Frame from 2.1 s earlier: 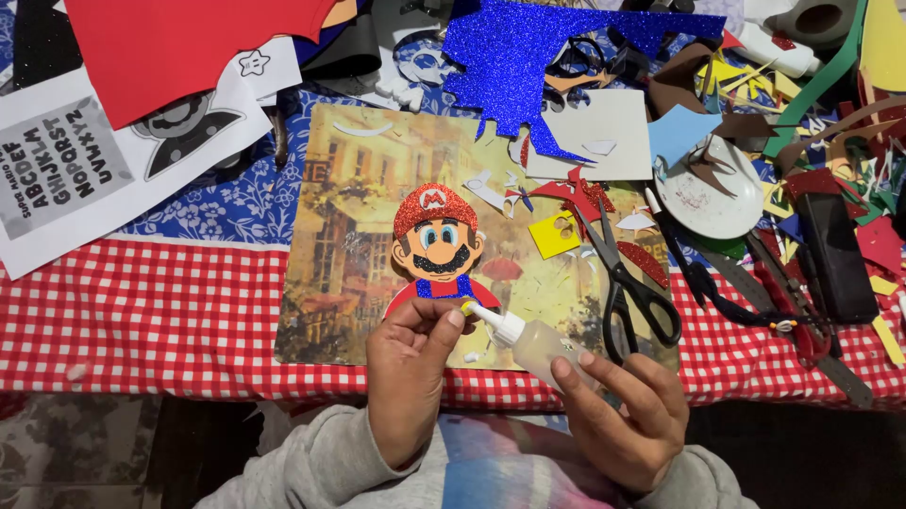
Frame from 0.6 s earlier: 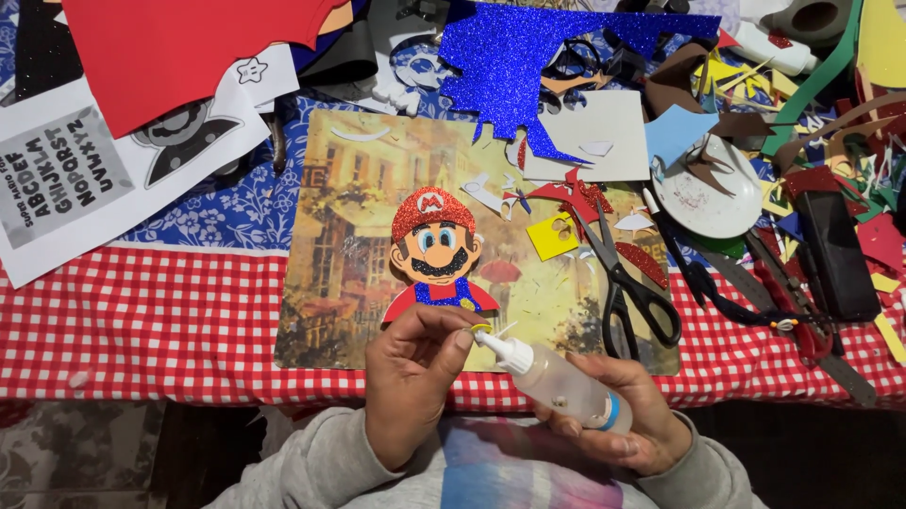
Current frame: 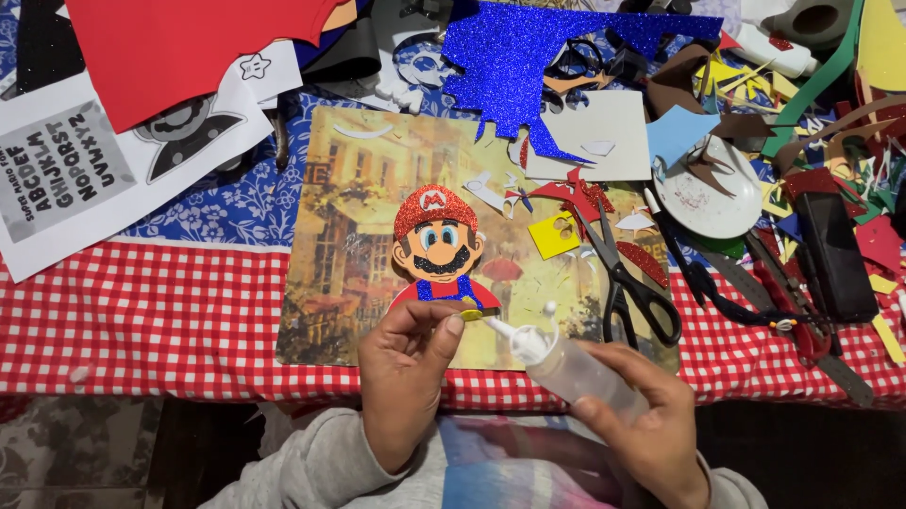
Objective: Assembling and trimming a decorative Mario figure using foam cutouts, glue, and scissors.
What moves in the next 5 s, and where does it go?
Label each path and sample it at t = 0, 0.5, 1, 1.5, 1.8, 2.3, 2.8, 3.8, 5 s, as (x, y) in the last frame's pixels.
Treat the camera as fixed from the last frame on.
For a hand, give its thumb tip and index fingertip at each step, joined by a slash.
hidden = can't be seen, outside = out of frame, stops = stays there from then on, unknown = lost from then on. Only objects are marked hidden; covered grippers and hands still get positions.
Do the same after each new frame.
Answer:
clear plastic glue bottle: (573, 373) (612, 356) (682, 324) (657, 359) (656, 363) (645, 366) (643, 370) (655, 363) (634, 307)
small yellow foam button: (471, 314) (478, 326) (509, 334) (506, 334) (508, 337) (505, 337) (504, 337) (503, 334) (428, 313)
left hand: (456, 322)/(458, 316) (464, 328)/(470, 325) (492, 335)/(497, 331) (495, 335)/(497, 332) (495, 338)/(498, 335) (492, 337)/(494, 334) (492, 336)/(497, 334) (488, 333)/(492, 332) (412, 341)/(423, 316)
right hand: (577, 402)/(578, 347) (610, 399)/(646, 334) (783, 390)/(681, 286) (679, 331)/(626, 346) (667, 340)/(624, 354) (666, 349)/(614, 358) (755, 395)/(607, 362) (794, 383)/(618, 352) (666, 235)/(634, 281)

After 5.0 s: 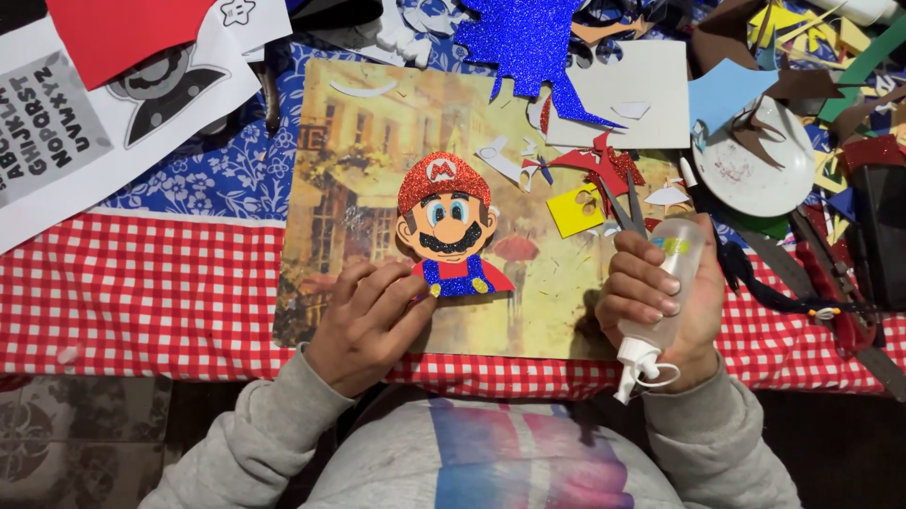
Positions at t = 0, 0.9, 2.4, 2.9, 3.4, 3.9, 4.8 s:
clear plastic glue bottle: (661, 290) (660, 290) (668, 291) (591, 279) (553, 282) (553, 283) (624, 273)
small yellow foam button: (480, 286) (480, 286) (480, 286) (480, 286) (480, 286) (480, 286) (495, 311)
left hand: (417, 320)/(429, 293) (424, 326)/(433, 294) (446, 311)/(429, 269) (436, 308)/(418, 262) (437, 306)/(425, 266) (436, 306)/(425, 271) (464, 316)/(470, 290)
right hand: (705, 209)/(664, 262) (702, 209)/(661, 261) (712, 209)/(669, 262) (635, 201)/(568, 252) (575, 192)/(508, 248) (572, 193)/(508, 248) (677, 197)/(604, 238)

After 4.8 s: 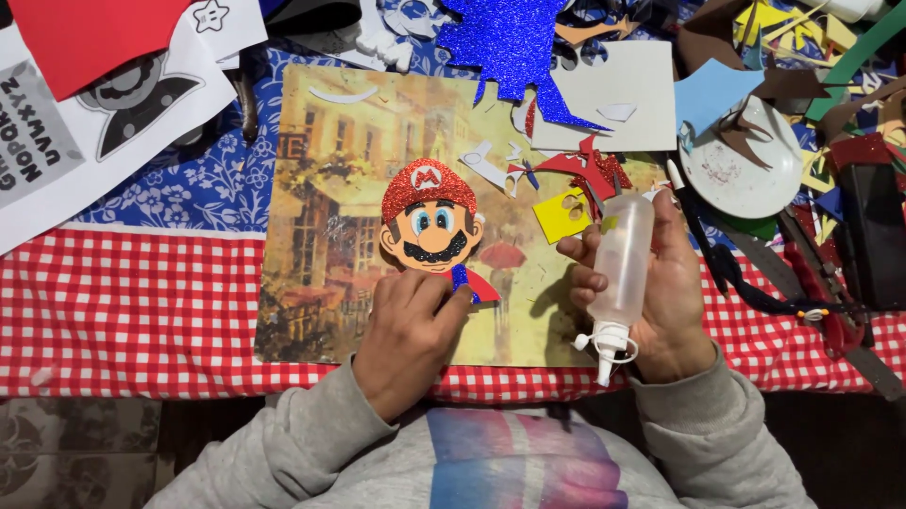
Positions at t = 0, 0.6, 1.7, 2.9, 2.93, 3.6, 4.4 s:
clear plastic glue bottle: (620, 271) (674, 279) (684, 430) (671, 419) (674, 418) (672, 411) (662, 405)
small yellow foam button: (488, 313) (500, 330) (519, 349) stops
left hand: (459, 319)/(465, 292) (493, 337)/(496, 329) (505, 346)/(512, 339) stops
right hand: (672, 194)/(599, 236) (804, 232)/(669, 259) (836, 490)/(648, 407) (832, 477)/(640, 409) (841, 476)/(644, 408) (842, 474)/(640, 395) (832, 468)/(631, 393)

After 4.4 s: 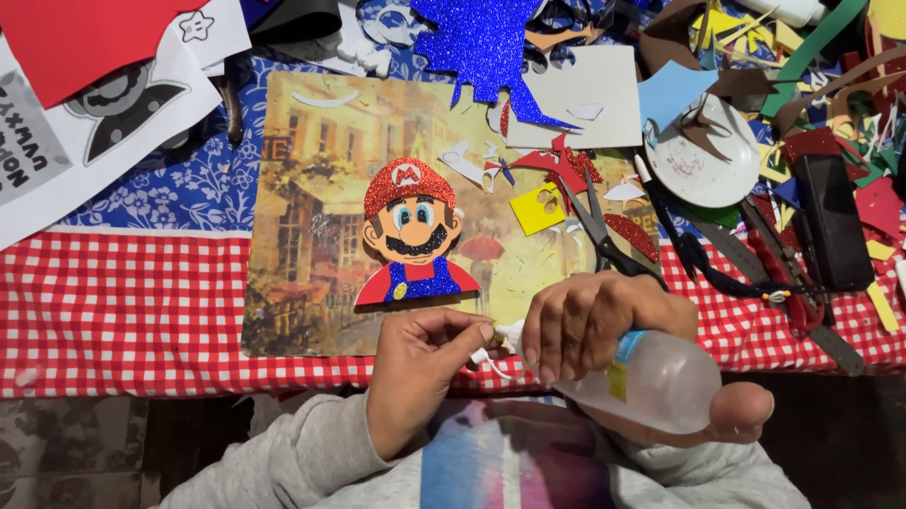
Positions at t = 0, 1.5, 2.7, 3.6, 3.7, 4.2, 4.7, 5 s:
clear plastic glue bottle: (627, 375) (649, 319) (649, 297) (640, 297) (639, 296) (640, 296) (630, 289) (611, 291)
small yellow foam button: (497, 336) (487, 324) (447, 297) (447, 299) (447, 299) (449, 296) stops
left hand: (486, 329)/(493, 327) (471, 318)/(482, 323) (440, 331)/(448, 299) (446, 329)/(449, 302) (447, 324)/(449, 302) (448, 318)/(451, 300) (449, 319)/(449, 299) (454, 317)/(443, 289)
right hand: (777, 418)/(601, 368) (786, 260)/(624, 313) (691, 204)/(641, 279) (679, 205)/(631, 281) (677, 205)/(628, 280) (679, 204)/(629, 280) (682, 202)/(616, 274) (554, 318)/(576, 294)

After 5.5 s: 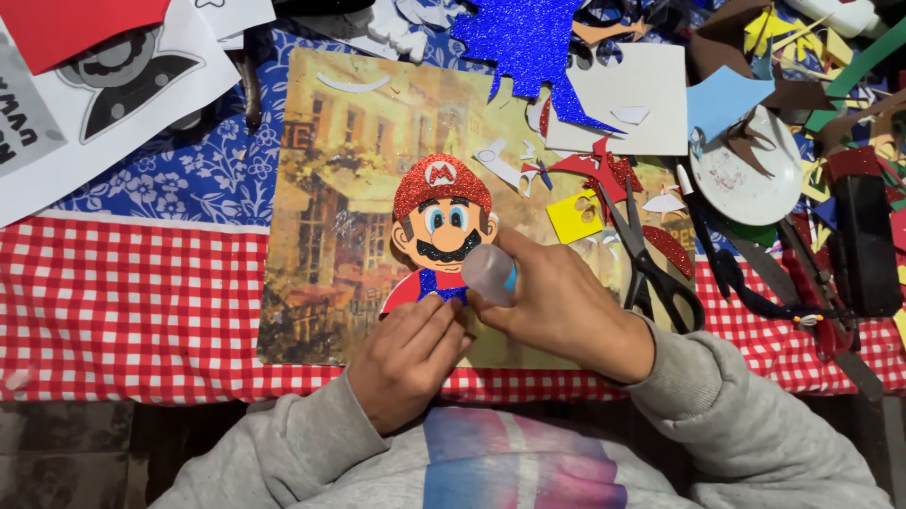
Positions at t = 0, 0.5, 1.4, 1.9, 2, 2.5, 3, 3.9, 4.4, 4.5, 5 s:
clear plastic glue bottle: (490, 276) (483, 268) (491, 257) (484, 276) (482, 275) (480, 276) (501, 292) (514, 263) (671, 230) (725, 205) (778, 189)
left hand: (463, 346)/(458, 319) (469, 348)/(459, 317) (471, 346)/(460, 316) (466, 347)/(467, 316) (468, 348)/(466, 315) (467, 349)/(462, 319) (464, 344)/(466, 307) (470, 344)/(468, 310) (472, 340)/(471, 293) (470, 342)/(468, 289) (427, 309)/(424, 279)
right hand: (476, 306)/(476, 235) (480, 304)/(486, 256) (480, 291)/(487, 247) (490, 304)/(485, 258) (487, 304)/(481, 258) (477, 304)/(479, 262) (506, 321)/(499, 282) (499, 297)/(496, 267) (666, 194)/(648, 182) (780, 130)/(703, 155) (852, 76)/(748, 156)

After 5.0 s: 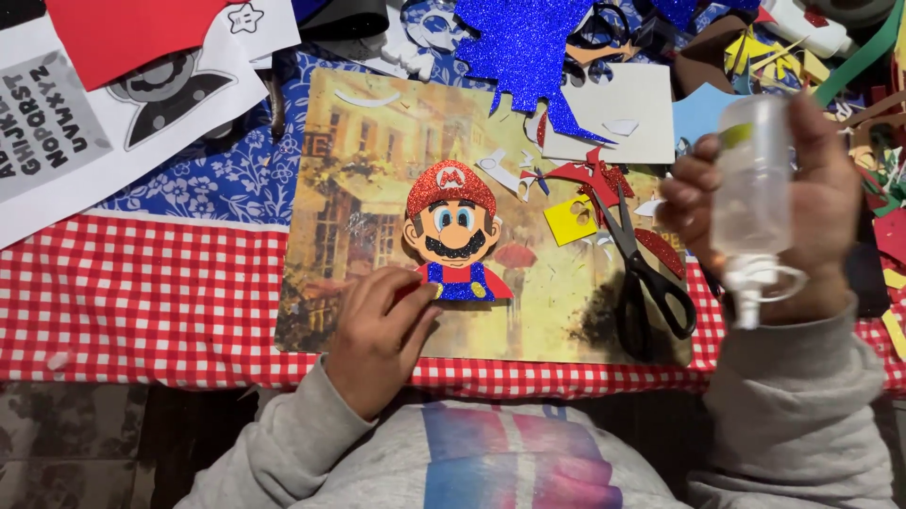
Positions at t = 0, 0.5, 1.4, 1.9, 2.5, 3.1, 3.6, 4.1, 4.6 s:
clear plastic glue bottle: (752, 195) (670, 210) (611, 112) (542, 164) (514, 91) (454, 102) (450, 108) stops
foam Mario figure: (453, 232) (453, 232) (443, 239) (447, 250) (458, 237) (411, 216) (424, 238) (527, 291) (535, 275)
small yellow foam button: (437, 290) (437, 290) (434, 294) (452, 302) (452, 280) (469, 281) (461, 316) (508, 367) (510, 357)
small yellow foam button: (478, 290) (478, 290) (477, 292) (494, 293) (507, 252) (518, 239) (524, 295) (582, 367) (573, 348)
left hand: (434, 315)/(432, 286) (432, 298)/(429, 279) (411, 315)/(397, 285) (414, 298)/(400, 275) (415, 277)/(437, 248) (429, 269)/(428, 236) (427, 296)/(429, 224) (493, 344)/(513, 260) (505, 331)/(521, 249)
right hand: (812, 96)/(726, 168) (698, 123)/(629, 175) (656, 25)/(596, 61) (560, 67)/(541, 88) (499, 113)/(488, 77) (425, 147)/(424, 101) (537, 148)/(529, 112) (581, 328)/(581, 313) (573, 317)/(572, 306)

